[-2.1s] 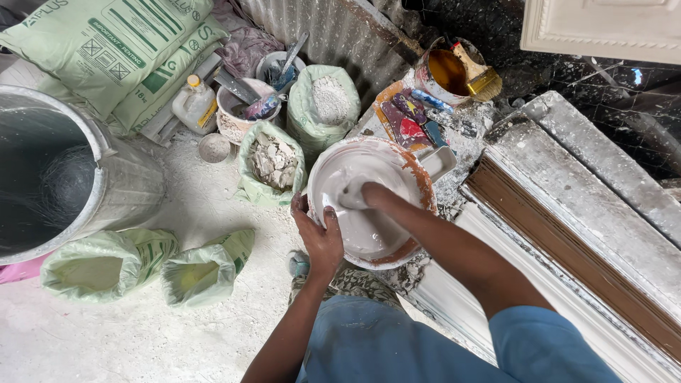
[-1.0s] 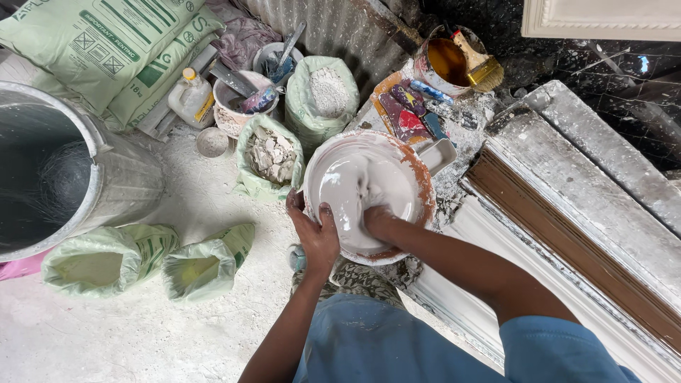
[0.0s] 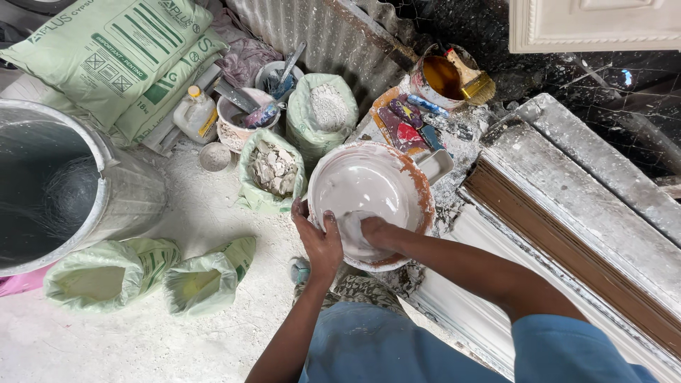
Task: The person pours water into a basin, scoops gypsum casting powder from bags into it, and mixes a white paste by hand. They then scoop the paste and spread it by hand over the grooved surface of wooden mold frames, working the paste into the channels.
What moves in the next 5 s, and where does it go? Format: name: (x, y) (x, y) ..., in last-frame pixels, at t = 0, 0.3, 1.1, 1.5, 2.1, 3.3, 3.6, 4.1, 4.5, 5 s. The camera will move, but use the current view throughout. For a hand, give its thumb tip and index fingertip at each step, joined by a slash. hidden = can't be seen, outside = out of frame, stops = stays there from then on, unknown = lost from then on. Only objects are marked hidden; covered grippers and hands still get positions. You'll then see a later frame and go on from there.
orange plaster-coated basin: (369, 205) (370, 206) (365, 207) (363, 204) (351, 202) stops
plastic scoop with black handle: (433, 166) (433, 166) (433, 166) (433, 166) (399, 162) (354, 196) (352, 203) (360, 195) (408, 181) (502, 183)
left hand: (329, 214)/(298, 199) (328, 214)/(299, 198) (323, 215)/(293, 201) (402, 239)/(393, 212) (381, 157)/(372, 153) (349, 207)/(343, 180) (340, 211)/(342, 187) (334, 197)/(333, 183) (378, 182)/(376, 163) (476, 179)/(465, 162)
right hand: (350, 231)/(351, 229) (356, 203)/(356, 203) (361, 198)/(364, 200) (415, 217)/(407, 211) (521, 300)/(513, 296) (464, 260)/(454, 257) (462, 265)/(452, 262) (471, 270)/(460, 265) (489, 282)/(479, 277) (541, 322)/(536, 321)

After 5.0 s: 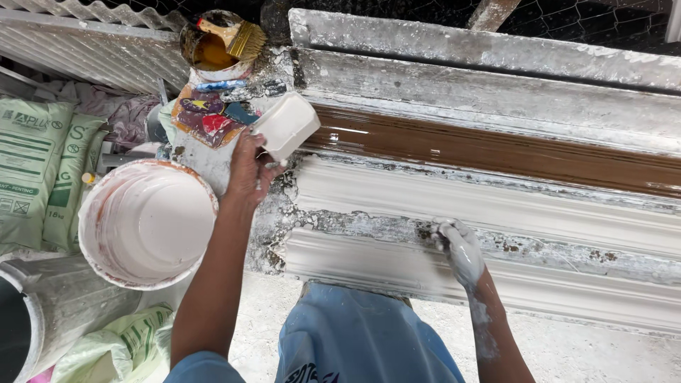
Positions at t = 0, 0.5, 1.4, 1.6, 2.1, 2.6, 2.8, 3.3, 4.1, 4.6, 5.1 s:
plastic scoop with black handle: (284, 127) (301, 126) (331, 131) (362, 133) (465, 139) (619, 156) outside outside outside outside outside
left hand: (259, 136)/(260, 122) (285, 133)/(281, 121) (316, 136)/(314, 121) (348, 136)/(346, 120) (452, 139)/(450, 123) (610, 151)/(610, 137) (679, 164)/(680, 149) outside outside outside outside
right hand: (444, 226)/(438, 228) (450, 226)/(444, 223) (445, 229)/(436, 225) (462, 242)/(456, 238) (571, 264)/(564, 261) outside outside outside outside outside outside

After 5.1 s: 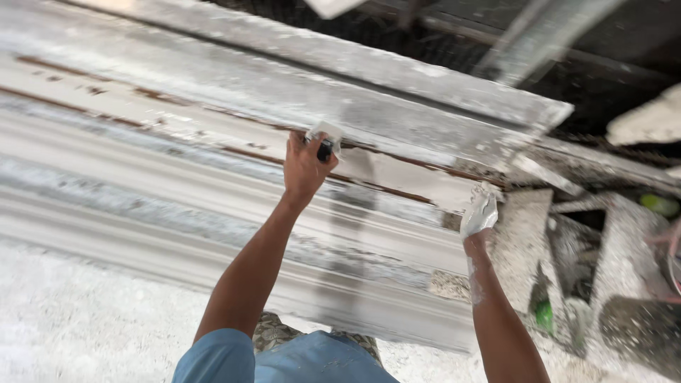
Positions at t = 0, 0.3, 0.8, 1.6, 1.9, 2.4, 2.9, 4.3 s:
plastic scoop with black handle: (325, 140) (168, 97) (28, 56) outside outside outside outside outside
left hand: (330, 155)/(323, 134) (195, 127)/(180, 102) (61, 86)/(40, 59) outside outside outside outside outside
right hand: (485, 191)/(479, 183) (350, 148)/(354, 139) (156, 90)/(161, 80) outside outside outside outside outside

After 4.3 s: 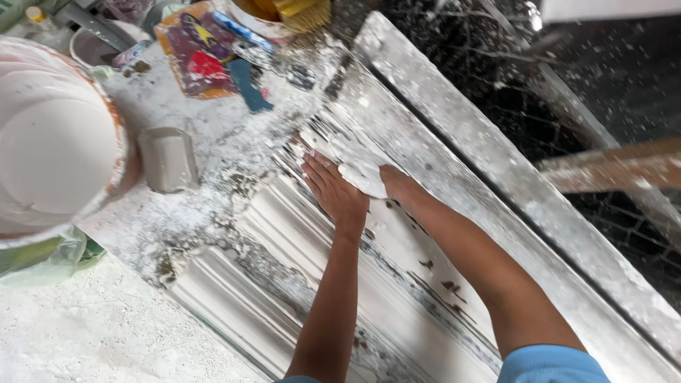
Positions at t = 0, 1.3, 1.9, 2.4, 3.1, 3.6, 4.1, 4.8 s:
left hand: (357, 170)/(316, 155) outside outside outside outside outside outside (460, 362)/(460, 338)
right hand: (365, 182)/(363, 165) outside outside outside outside outside outside/(593, 380) (455, 256)/(452, 253)

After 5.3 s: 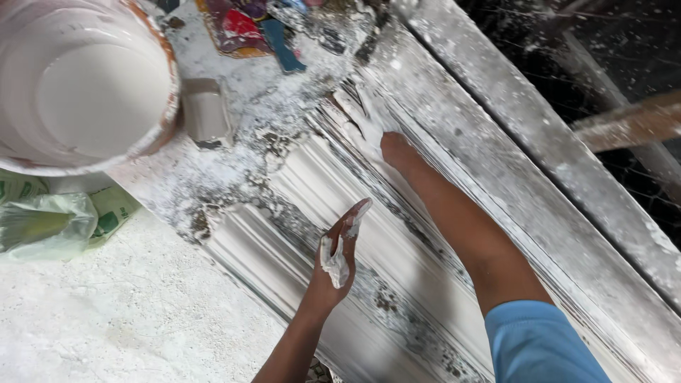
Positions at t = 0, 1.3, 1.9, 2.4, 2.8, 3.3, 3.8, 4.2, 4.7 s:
plastic scoop with black handle: (206, 112) (206, 112) (206, 112) (211, 104) (259, 145) (108, 40) (129, 97) (155, 102) (160, 58)
left hand: (351, 234)/(358, 210) (283, 210)/(288, 186) (227, 168)/(238, 151) (211, 107)/(207, 103) (248, 159)/(249, 152) (113, 72)/(98, 40) (140, 126)/(140, 90) (148, 103)/(138, 83) (113, 55)/(121, 53)
right hand: (384, 144)/(382, 139) (404, 47)/(398, 68) (484, 149)/(477, 164) (470, 242)/(466, 248) (401, 224)/(396, 231) (351, 199)/(344, 210) (312, 197)/(298, 204) (321, 199)/(312, 205) (367, 212)/(359, 220)

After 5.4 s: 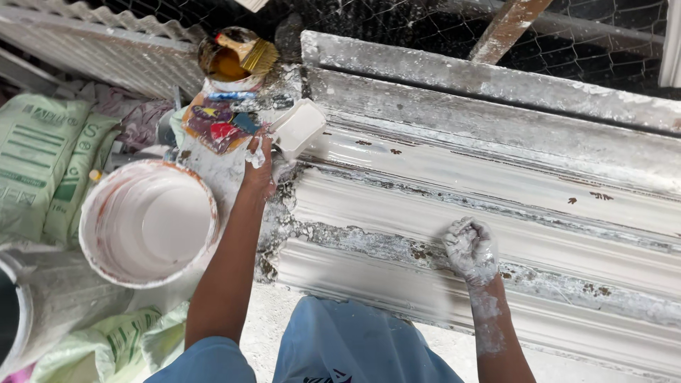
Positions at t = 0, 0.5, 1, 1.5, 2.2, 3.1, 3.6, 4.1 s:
plastic scoop with black handle: (296, 129) (299, 138) (317, 138) (402, 149) (620, 195) outside outside outside
left hand: (269, 135)/(272, 127) (285, 143)/(281, 134) (304, 139)/(300, 130) (385, 144)/(377, 137) (589, 182)/(582, 173) outside outside outside
right hand: (473, 220)/(470, 224) (467, 220)/(463, 223) (475, 224)/(469, 227) (532, 253)/(528, 259) outside outside outside outside

